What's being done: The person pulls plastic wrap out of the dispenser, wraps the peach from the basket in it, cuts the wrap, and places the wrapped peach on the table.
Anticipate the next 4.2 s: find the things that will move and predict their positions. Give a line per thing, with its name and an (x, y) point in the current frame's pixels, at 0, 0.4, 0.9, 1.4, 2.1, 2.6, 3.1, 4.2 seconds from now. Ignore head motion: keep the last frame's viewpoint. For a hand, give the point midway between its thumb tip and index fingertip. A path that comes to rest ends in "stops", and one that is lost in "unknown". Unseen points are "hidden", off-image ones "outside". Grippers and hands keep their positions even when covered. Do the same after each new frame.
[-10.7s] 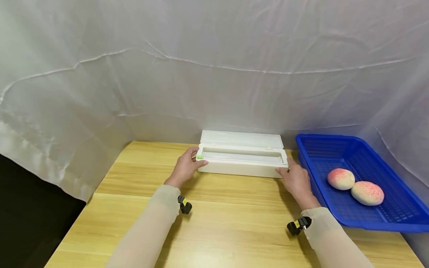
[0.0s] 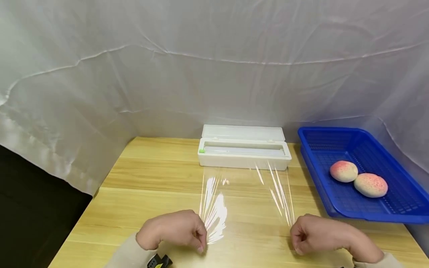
left hand: (203, 250) (202, 253) (199, 257) (204, 238) (218, 196) (217, 194) (213, 194) (223, 209)
right hand: (302, 252) (299, 257) (299, 263) (290, 236) (273, 200) (274, 198) (277, 201) (307, 164)

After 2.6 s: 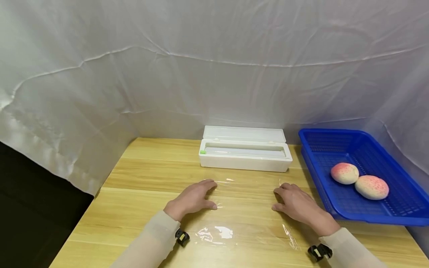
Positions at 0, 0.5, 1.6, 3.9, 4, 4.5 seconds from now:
pink and cream peach: (345, 173) (345, 173) hidden (339, 168) (338, 165) (334, 155)
left hand: (218, 195) (214, 195) (223, 210) stops
right hand: (275, 200) (278, 202) (308, 166) (338, 173) (339, 170) (340, 152)

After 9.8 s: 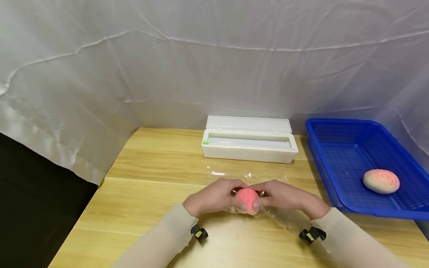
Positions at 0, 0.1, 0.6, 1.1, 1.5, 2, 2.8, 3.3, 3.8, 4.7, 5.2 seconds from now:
clear plastic wrap sheet: (249, 197) (249, 197) (250, 196) (250, 194) (250, 192) (248, 187) (244, 185) (242, 181) (242, 178) (246, 174) (245, 171)
pink and cream peach: (247, 200) (247, 200) (247, 198) (246, 196) (246, 195) (245, 193) (244, 188) (245, 184) (244, 181) (246, 177) (244, 172)
left hand: (250, 200) (250, 198) (248, 194) (247, 193) (246, 190) (246, 188) (236, 181) (217, 180) (222, 165) (250, 176) (249, 172)
right hand: (249, 197) (249, 197) (263, 200) (279, 186) (282, 175) (248, 195) (247, 187) (247, 184) (246, 181) (253, 165) (247, 174)

